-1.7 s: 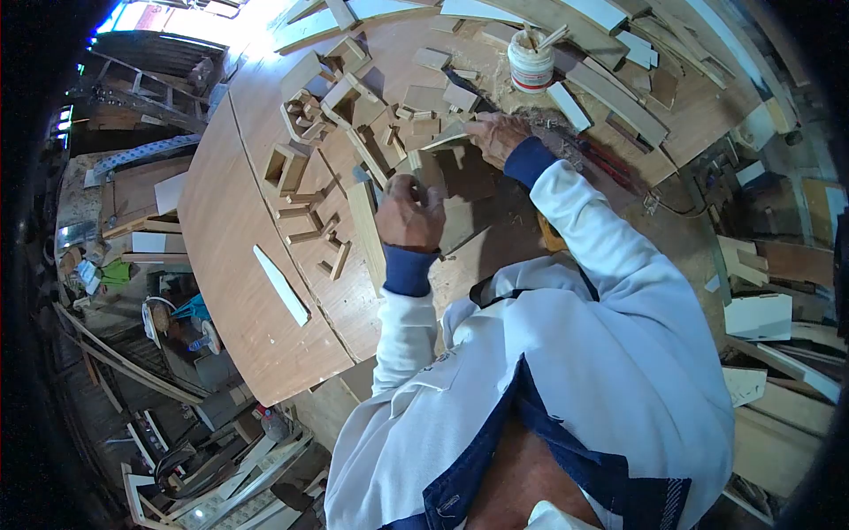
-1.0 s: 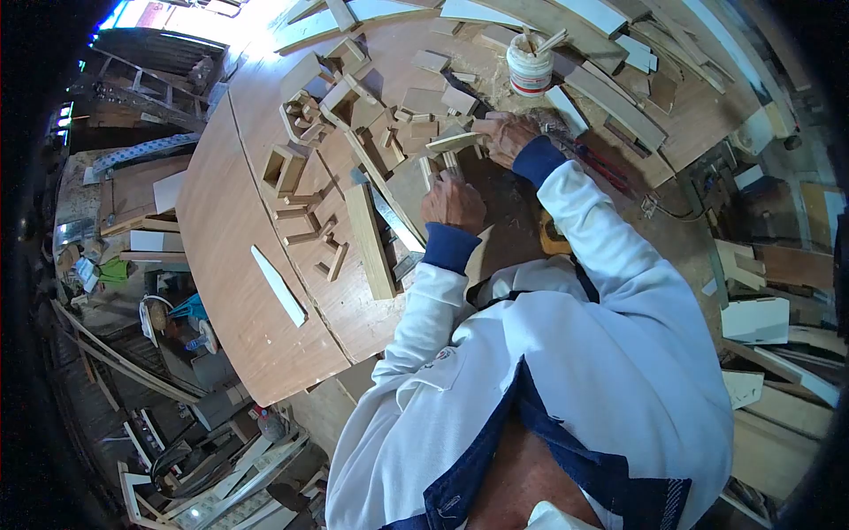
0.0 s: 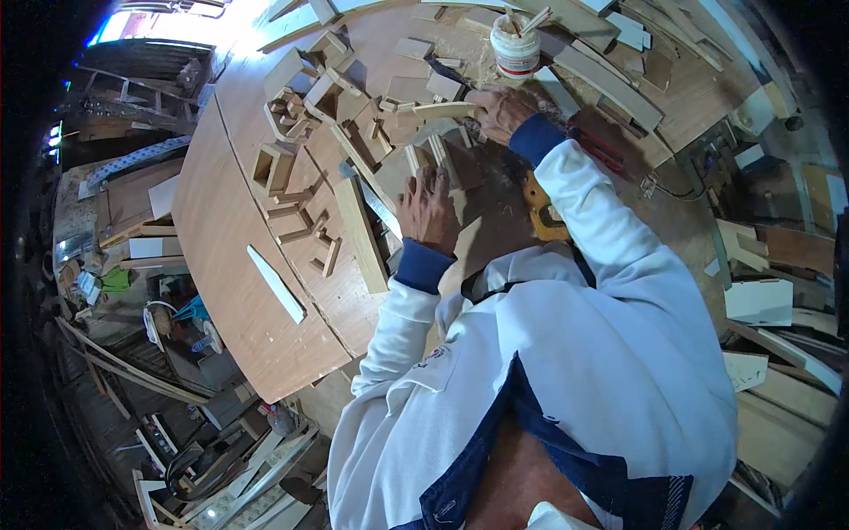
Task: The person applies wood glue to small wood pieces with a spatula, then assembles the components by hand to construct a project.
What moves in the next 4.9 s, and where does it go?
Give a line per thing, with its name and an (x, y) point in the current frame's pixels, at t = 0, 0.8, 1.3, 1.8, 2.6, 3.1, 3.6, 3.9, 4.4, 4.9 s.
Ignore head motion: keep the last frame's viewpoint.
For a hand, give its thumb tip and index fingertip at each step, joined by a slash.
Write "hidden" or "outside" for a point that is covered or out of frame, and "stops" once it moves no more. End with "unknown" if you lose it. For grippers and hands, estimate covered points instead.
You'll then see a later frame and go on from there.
small rectangular wood piece: (414, 160) (414, 160) (414, 160) (414, 160) (414, 160) (414, 160) (409, 173) (357, 192) (353, 202) (353, 204)
curved thin wood panel: (446, 109) (453, 123) (453, 123) (454, 123) (464, 135) (478, 121) stops
left hand: (446, 204)/(442, 171) (462, 192)/(420, 132) (461, 193)/(419, 127) (456, 193)/(420, 119) (435, 212)/(390, 152) (427, 199)/(388, 146) (414, 173)/(406, 173) (366, 194)/(368, 192) (367, 208)/(353, 207) (442, 166)/(418, 140)
right hand: (474, 116)/(468, 109) (476, 117)/(471, 112) (482, 125)/(469, 112) (479, 125)/(471, 108) (491, 131)/(491, 123) (493, 131)/(499, 97) (472, 179)/(456, 121) (469, 181)/(456, 121) (453, 191)/(431, 120) (473, 168)/(468, 103)

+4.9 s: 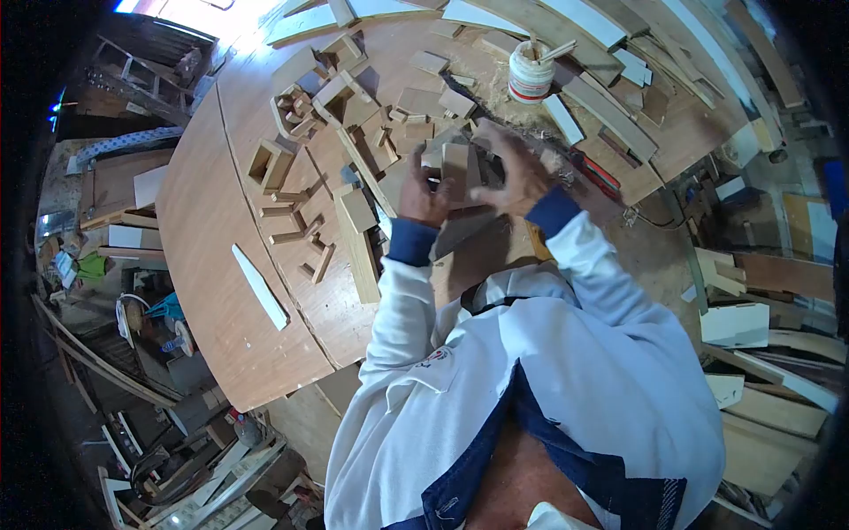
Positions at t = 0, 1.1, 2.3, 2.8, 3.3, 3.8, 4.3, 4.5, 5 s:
layered wooden block: (455, 171) (488, 160) (481, 161) (475, 164) (476, 161) (474, 144) (463, 145) (462, 145) (463, 152)
wooden glue spatula stick: (557, 53) (557, 53) (554, 46) (549, 47) (570, 40) (550, 91) (522, 141) stops
left hand: (452, 179)/(430, 151) (485, 170)/(477, 129) (475, 172)/(463, 136) (471, 170)/(455, 137) (465, 166)/(456, 137) (461, 148)/(460, 121) (449, 149)/(447, 119) (446, 148)/(448, 121) (446, 151)/(454, 127)
right hand: (484, 183)/(488, 120) (496, 143)/(492, 127) (543, 35)/(556, 41) (544, 32)/(553, 37) (598, 13)/(601, 29) (624, 115)/(615, 116) (573, 165)/(572, 159) (569, 163)/(560, 150) (570, 157)/(563, 145)

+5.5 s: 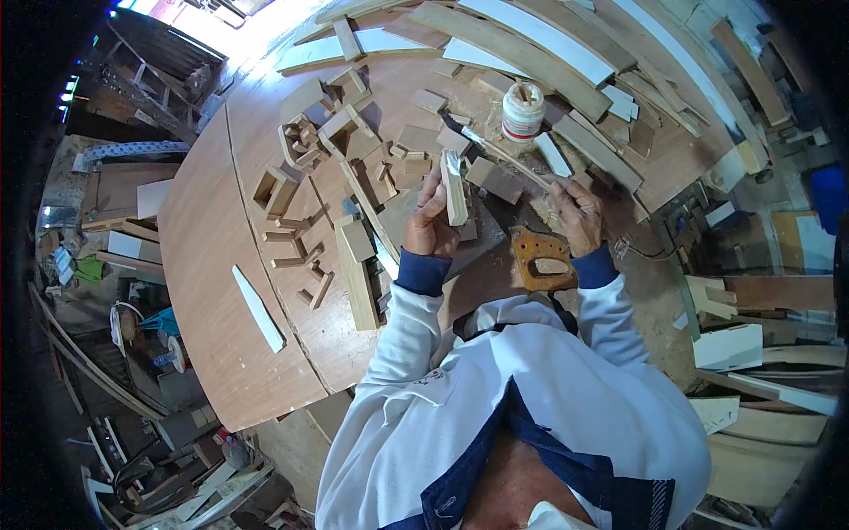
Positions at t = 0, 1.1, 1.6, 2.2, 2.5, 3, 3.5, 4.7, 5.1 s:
layered wooden block: (454, 188) (445, 183) (443, 181) (449, 190) (440, 185) (444, 188) (437, 188) (413, 182) (416, 210)
wooden glue spatula stick: (511, 160) (497, 192) (500, 195) (499, 164) (492, 200) (492, 175) (492, 198) (492, 185) (515, 167)
left hand: (441, 193)/(442, 163) (432, 187)/(437, 163) (428, 185)/(435, 161) (436, 196)/(442, 167) (425, 188)/(431, 165) (428, 190)/(436, 167) (422, 192)/(429, 168) (400, 185)/(398, 164) (421, 212)/(406, 193)
right hand: (555, 188)/(545, 181) (539, 205)/(528, 196) (543, 205)/(534, 194) (539, 187)/(533, 177) (543, 209)/(532, 200) (532, 193)/(525, 183) (537, 202)/(526, 195) (538, 200)/(527, 195) (562, 196)/(555, 183)

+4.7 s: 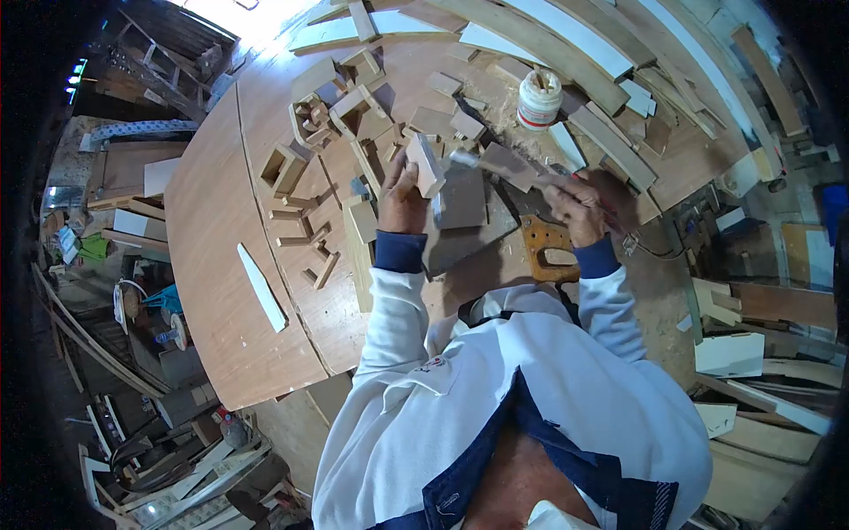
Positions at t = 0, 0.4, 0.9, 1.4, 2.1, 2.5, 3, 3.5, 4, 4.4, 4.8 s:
layered wooden block: (424, 164) (427, 192) (429, 191) (430, 192) (430, 189) (431, 198) (431, 189) (435, 185) stops
curved thin wood panel: (508, 166) (508, 166) (508, 166) (508, 166) (508, 166) (508, 166) (508, 166) (508, 166) (509, 161) (475, 169) (469, 179)
wooden glue spatula stick: (505, 171) (529, 154) (537, 158) (575, 153) (566, 80) stops
left hand: (412, 166)/(410, 145) (431, 195)/(417, 175) (437, 181)/(419, 176) (438, 182)/(420, 177) (435, 186)/(411, 175) (399, 208)/(390, 200) (440, 206)/(420, 184) (440, 193)/(427, 174) (441, 189)/(430, 176) stops
right hand: (552, 189)/(541, 183) (576, 187)/(569, 173) (577, 189)/(573, 177) (596, 173)/(588, 164) (589, 62)/(591, 60) (536, 63)/(533, 38) (466, 239)/(469, 184) (512, 184)/(532, 152) (516, 179)/(529, 161) (493, 185)/(496, 177) (480, 193)/(481, 181)

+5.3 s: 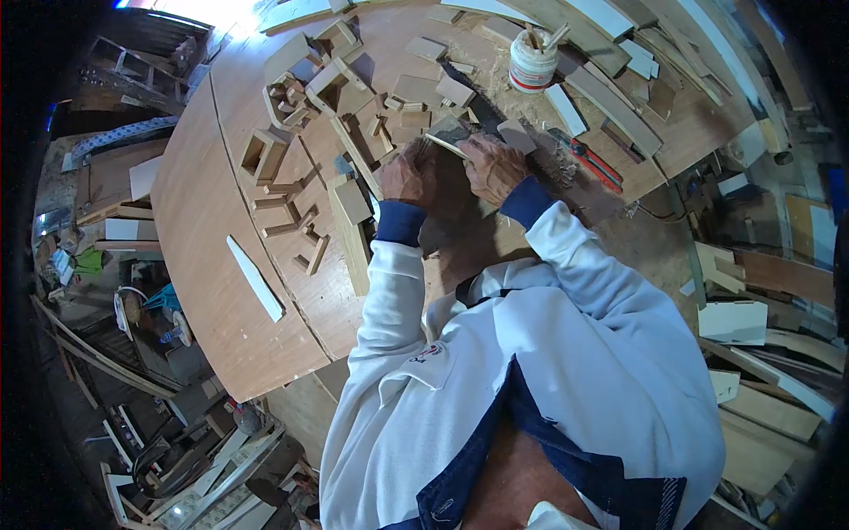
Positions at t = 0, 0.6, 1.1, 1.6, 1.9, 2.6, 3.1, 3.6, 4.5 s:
layered wooden block: (419, 154) (419, 153) (421, 153) (418, 165) stops
left hand: (430, 159)/(424, 141) (431, 160)/(423, 137) (429, 156)/(422, 139) (402, 200)/(379, 168) (407, 213)/(384, 179) (430, 217)/(380, 194) stops
right hand: (469, 162)/(464, 146) (468, 161)/(466, 149) (471, 164)/(465, 150) (465, 169)/(460, 137) (469, 169)/(464, 136) (472, 167)/(464, 137) (472, 164)/(463, 144) (467, 173)/(463, 138) (430, 81)/(421, 70)

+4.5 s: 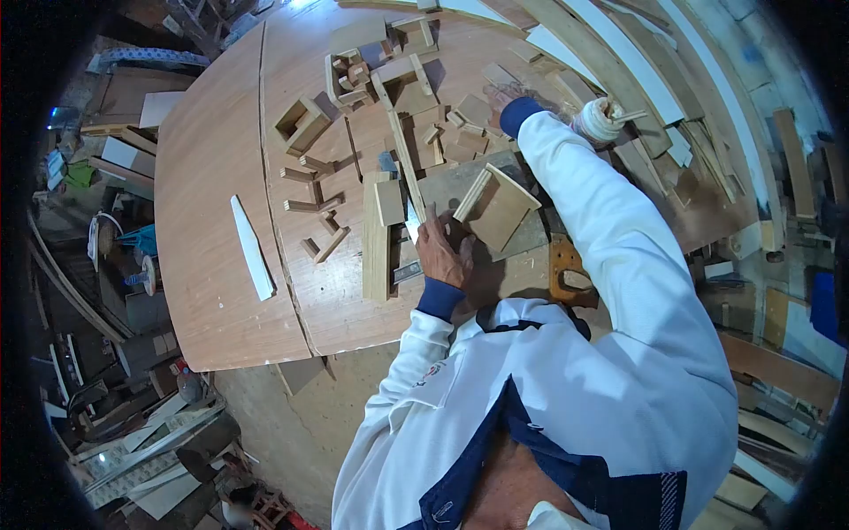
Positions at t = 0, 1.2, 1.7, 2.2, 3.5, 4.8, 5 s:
curved thin wood panel: (478, 111) (543, 198) (490, 244) (483, 238) stops
left hand: (466, 242)/(430, 203) (465, 241)/(434, 204) (454, 251)/(428, 221) (459, 242)/(440, 212) (463, 244)/(442, 212) (459, 242)/(438, 211) (457, 241)/(436, 210)
right hand: (493, 109)/(487, 96) (556, 192)/(575, 159) (506, 252)/(515, 242) (499, 250)/(508, 238) (509, 254)/(517, 234) (518, 253)/(522, 239) (525, 258)/(528, 238)

